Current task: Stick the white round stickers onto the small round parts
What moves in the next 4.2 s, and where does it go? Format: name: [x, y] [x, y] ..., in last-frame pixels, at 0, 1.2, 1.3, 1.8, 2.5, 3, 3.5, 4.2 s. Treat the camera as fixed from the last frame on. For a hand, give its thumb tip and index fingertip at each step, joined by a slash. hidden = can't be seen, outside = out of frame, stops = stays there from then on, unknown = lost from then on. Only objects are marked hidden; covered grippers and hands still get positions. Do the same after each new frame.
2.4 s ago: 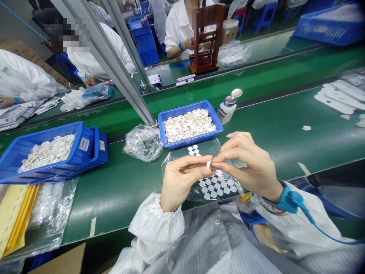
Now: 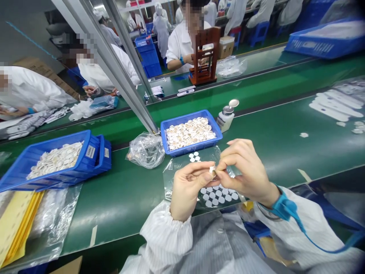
small round white part: [212, 170] [178, 168] [178, 171] [181, 175] [182, 175] [193, 164] [194, 165] [201, 179]
white round sticker: hidden hidden hidden hidden [222, 186] [202, 179] [194, 190] [207, 184]
left hand: [215, 173]/[214, 164] [174, 172]/[177, 165] [174, 174]/[177, 167] [179, 174]/[181, 172] [179, 173]/[181, 171] [188, 164]/[191, 162] [188, 160]/[192, 158] [198, 181]/[200, 172]
right hand: [215, 167]/[220, 171] [263, 199]/[266, 203] [255, 190]/[254, 193] [220, 178]/[219, 179] [220, 181]/[222, 184] [209, 182]/[204, 184] [196, 195]/[194, 184] [206, 186]/[206, 180]

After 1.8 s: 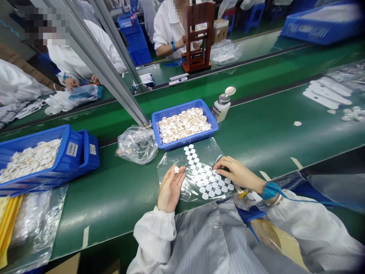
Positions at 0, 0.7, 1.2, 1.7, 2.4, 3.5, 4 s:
small round white part: [176, 170] [177, 170] [188, 158] [190, 160] [198, 175] [200, 179] [199, 178]
white round sticker: hidden [218, 178] [198, 174] [190, 186] [204, 181] stops
left hand: [174, 169]/[176, 166] [174, 168]/[176, 166] [183, 159]/[186, 156] [182, 155]/[187, 153] [195, 178]/[196, 168] [197, 181]/[199, 169] [197, 180]/[199, 172]
right hand: [217, 170]/[215, 171] [217, 174]/[219, 176] [205, 177]/[201, 178] [193, 191]/[190, 180] [203, 183]/[204, 177] [203, 181]/[201, 176] [202, 180]/[199, 176]

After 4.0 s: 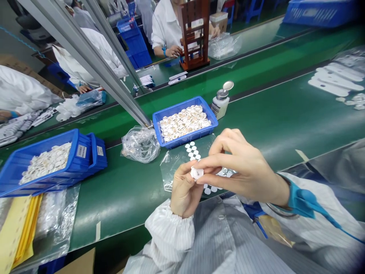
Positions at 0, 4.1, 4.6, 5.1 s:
left hand: [193, 173]/[196, 166] outside unknown
right hand: [197, 173]/[194, 169] outside unknown

